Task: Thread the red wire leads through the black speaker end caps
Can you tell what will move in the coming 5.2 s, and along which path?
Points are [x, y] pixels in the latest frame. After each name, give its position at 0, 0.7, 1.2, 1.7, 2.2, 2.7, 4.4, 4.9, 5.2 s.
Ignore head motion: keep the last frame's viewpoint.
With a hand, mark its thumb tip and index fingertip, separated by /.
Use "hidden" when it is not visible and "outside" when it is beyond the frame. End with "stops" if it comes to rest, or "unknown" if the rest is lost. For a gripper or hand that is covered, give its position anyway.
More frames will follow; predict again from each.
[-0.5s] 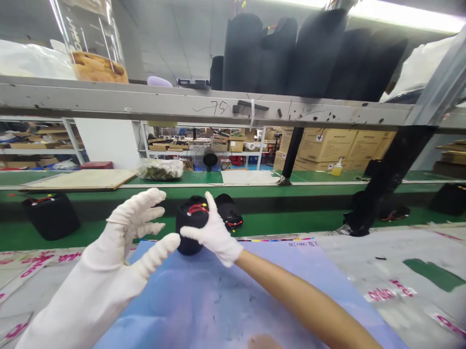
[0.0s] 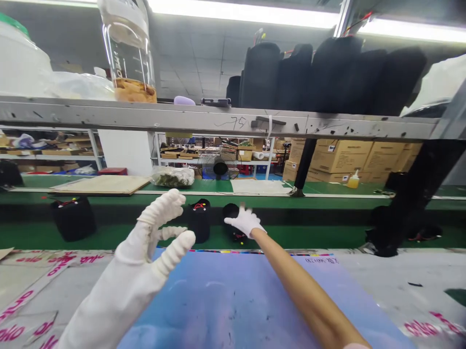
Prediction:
black fabric-covered speaker with red wires: [235, 222] [264, 283] [265, 289] [264, 289] [269, 286] [273, 287] [269, 298] [266, 297] [261, 298]
left hand: [189, 229]/[169, 191] [260, 293]/[244, 252] unknown
right hand: [229, 209]/[231, 206] [267, 346]/[246, 255] [258, 341]/[252, 264] [252, 299]/[249, 262] [290, 348]/[261, 249] outside/[256, 256] [270, 311]/[247, 257] [271, 288]/[252, 250] [279, 252]/[262, 286]

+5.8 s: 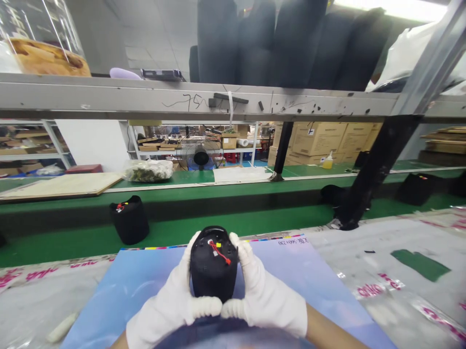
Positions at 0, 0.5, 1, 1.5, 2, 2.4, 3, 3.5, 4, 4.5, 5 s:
black fabric-covered speaker with red wires: [214, 266] [213, 282] [214, 287] [214, 287] [216, 283] stops
left hand: [219, 305]/[203, 234] [210, 261]/[210, 232] [219, 240]/[218, 231] [198, 248]/[202, 231] [215, 297]/[218, 296] [224, 289]/[214, 289] [205, 288]/[217, 290] [212, 298]/[219, 286] [208, 296]/[214, 288] [191, 271]/[184, 230] [211, 293]/[216, 269]
right hand: [225, 315]/[236, 238] [228, 313]/[235, 246] [239, 297]/[236, 283] [219, 294]/[230, 292] [227, 295]/[226, 290] [224, 291]/[228, 276] [251, 260]/[249, 255] [224, 303]/[221, 295] [223, 304]/[223, 289] [226, 295]/[216, 293] [234, 297]/[216, 294]

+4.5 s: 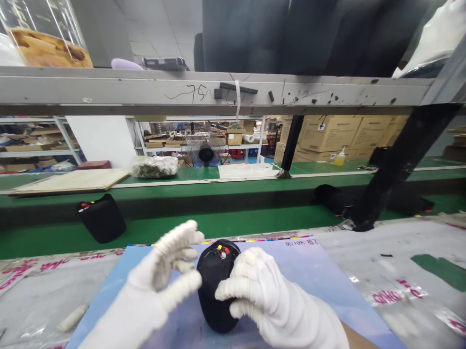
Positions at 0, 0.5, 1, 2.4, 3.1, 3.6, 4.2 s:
black fabric-covered speaker with red wires: [219, 285] [220, 285] [216, 292] [228, 300] [226, 298] [228, 300] [228, 296]
left hand: [195, 271]/[187, 229] [216, 297]/[221, 270] [218, 314]/[204, 258] [223, 310]/[223, 319] [230, 315]/[223, 312] [215, 302]/[239, 295] [220, 311]/[232, 309]
right hand: [231, 299]/[221, 295] [240, 301]/[221, 298] [248, 295]/[222, 274] [222, 230]/[205, 257] [239, 306]/[244, 300] [237, 325]/[243, 313] [250, 320]/[225, 299]

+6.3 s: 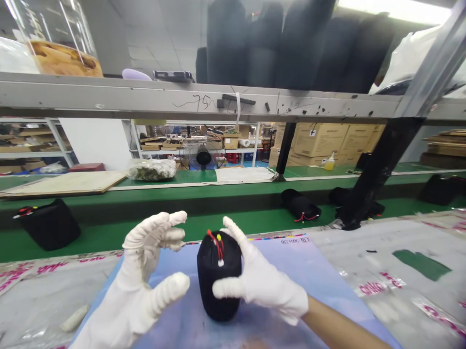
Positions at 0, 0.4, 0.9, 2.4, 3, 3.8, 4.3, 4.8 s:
black fabric-covered speaker with red wires: [220, 275] [190, 221] [190, 234] [230, 258] [228, 257] [223, 258] stops
left hand: [181, 270]/[165, 219] [174, 230]/[169, 212] unknown
right hand: [212, 289]/[225, 218] [194, 218]/[211, 188] [205, 267]/[225, 217] [237, 268]/[237, 261] [239, 265]/[241, 268] [243, 232]/[233, 223] [247, 250]/[235, 210] [238, 273]/[213, 245]

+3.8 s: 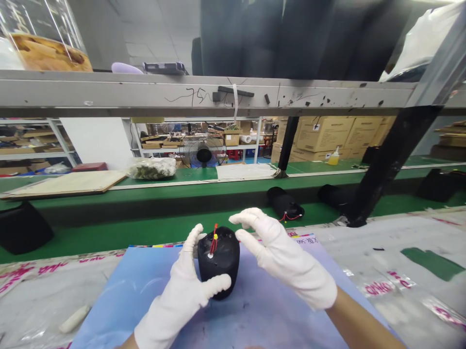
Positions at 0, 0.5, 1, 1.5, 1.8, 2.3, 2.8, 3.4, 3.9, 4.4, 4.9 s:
black fabric-covered speaker with red wires: [218, 263] [221, 268] [218, 268] [217, 269] [210, 270] [203, 208] [195, 212] stops
black fabric-covered speaker with red wires: [285, 205] [285, 205] [285, 205] [285, 205] [285, 205] [285, 205] [271, 206] [222, 291] [225, 285] [229, 295] [240, 316]
left hand: [223, 275]/[197, 229] [218, 273]/[203, 241] [223, 281]/[222, 271] [207, 275]/[213, 270] [196, 263]/[195, 235] [178, 239]/[175, 226] [193, 244]/[193, 230] [226, 305]/[210, 247] [246, 331]/[221, 248] [238, 325]/[215, 249] [237, 313]/[227, 250]
right hand: [242, 233]/[232, 224] [247, 251]/[234, 209] [237, 275]/[210, 248] [239, 270]/[233, 218] [219, 296]/[223, 215] [207, 200]/[213, 191] [273, 195]/[277, 188] [222, 346]/[216, 243] [225, 342]/[221, 252] outside/[225, 255] outside/[226, 239]

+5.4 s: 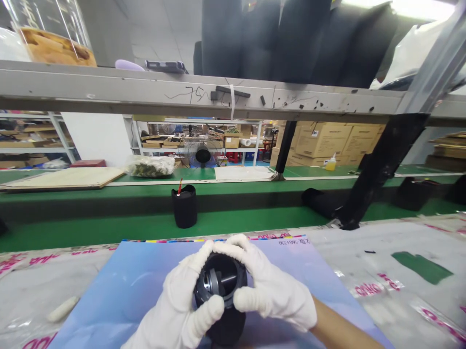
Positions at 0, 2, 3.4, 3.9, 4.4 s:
black fabric-covered speaker with red wires: [221, 296] [228, 281] [221, 272] [223, 271] [224, 268]
left hand: [218, 301]/[210, 244] [205, 258]/[193, 226] [222, 268]/[224, 274] [214, 268]/[234, 268] [221, 268]/[222, 267]
right hand: [243, 307]/[215, 249] [226, 266]/[235, 221] [227, 281]/[234, 278] [232, 287]/[221, 247] [229, 278]/[212, 263]

